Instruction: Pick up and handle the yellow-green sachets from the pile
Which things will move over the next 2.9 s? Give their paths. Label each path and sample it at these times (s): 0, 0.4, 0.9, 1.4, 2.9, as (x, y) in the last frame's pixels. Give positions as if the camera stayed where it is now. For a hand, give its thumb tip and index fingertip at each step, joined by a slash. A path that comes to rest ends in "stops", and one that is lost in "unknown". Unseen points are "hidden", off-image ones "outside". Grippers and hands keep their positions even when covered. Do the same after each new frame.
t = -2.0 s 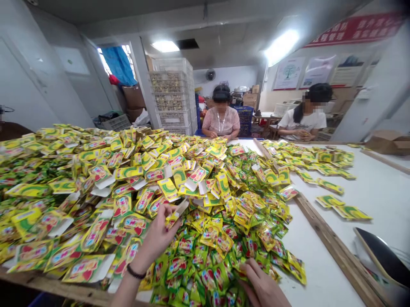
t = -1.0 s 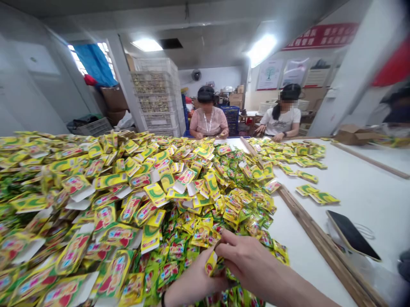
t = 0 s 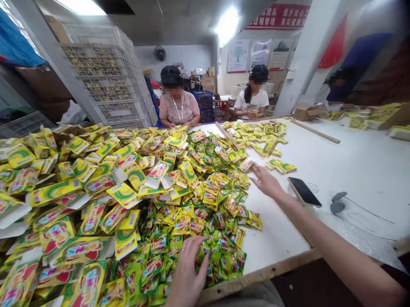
small bunch of yellow-green sachets: hidden hidden (227, 208) (198, 224) (224, 201)
left hand: (207, 255)/(208, 238) (202, 267)/(199, 248) (195, 225)/(196, 215) (198, 230)/(198, 225) (194, 214)/(200, 212)
right hand: (251, 177)/(255, 168) (242, 190)/(249, 191) (226, 208)/(230, 211) (204, 224)/(209, 217) (223, 203)/(220, 198)

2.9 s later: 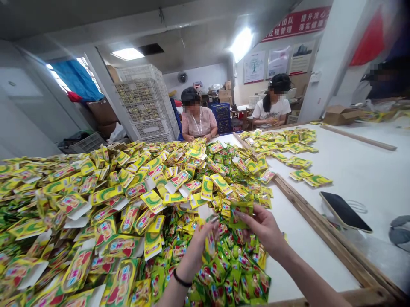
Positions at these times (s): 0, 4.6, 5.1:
right hand: (240, 215)/(237, 210) (232, 171)/(238, 160) (243, 165)/(246, 164)

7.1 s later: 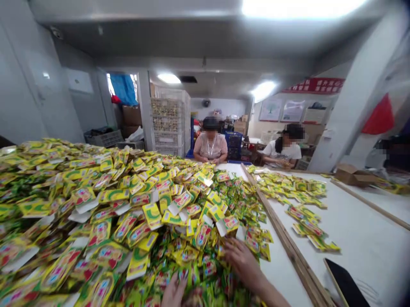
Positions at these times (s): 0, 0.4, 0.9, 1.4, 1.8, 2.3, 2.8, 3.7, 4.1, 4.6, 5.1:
small bunch of yellow-green sachets: hidden (208, 276) (225, 270) (271, 254) (236, 263) (223, 257) (212, 292) hidden hidden hidden hidden
yellow-green carton: (227, 225) (227, 225) (227, 225) (229, 218) (216, 253) (209, 275) outside hidden hidden hidden hidden
small bunch of yellow-green sachets: hidden hidden hidden hidden hidden hidden hidden (247, 268) (226, 270) (235, 268) (276, 290)
right hand: (231, 254)/(226, 251) (213, 263)/(218, 272) (229, 268)/(222, 264) (273, 257)/(266, 253) (238, 264)/(234, 263) (230, 261)/(226, 255) outside/(219, 305) (248, 279)/(247, 267) (234, 265)/(235, 272) (240, 276)/(242, 259) (281, 300)/(276, 300)

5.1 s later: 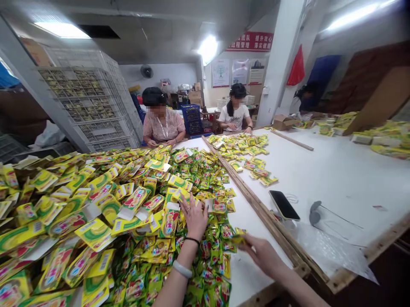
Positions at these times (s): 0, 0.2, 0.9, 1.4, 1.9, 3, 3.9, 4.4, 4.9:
small bunch of yellow-green sachets: (238, 238) (236, 230) (193, 234) (197, 287) hidden hidden hidden hidden hidden
yellow-green carton: (217, 206) (219, 219) (190, 256) (193, 293) (224, 203) (237, 180) stops
small bunch of yellow-green sachets: hidden hidden hidden hidden hidden (181, 255) (208, 234) (190, 277) (195, 283)
yellow-green carton: (170, 222) (170, 222) (170, 222) (170, 222) (170, 222) (170, 222) (176, 243) (190, 286) (194, 304)
left hand: (207, 206)/(205, 208) (204, 218)/(205, 220) (204, 262)/(202, 251) outside/(211, 277) (200, 263)/(193, 235) (171, 257)/(174, 251) (179, 253)/(178, 238) (205, 302)/(204, 280) outside
right hand: (242, 244)/(240, 245) (235, 230)/(234, 228) (200, 236)/(198, 232) (206, 280)/(202, 289) (230, 212)/(229, 210) (186, 248)/(189, 248) (208, 234)/(207, 230) (201, 276)/(195, 283) (205, 286)/(204, 294)

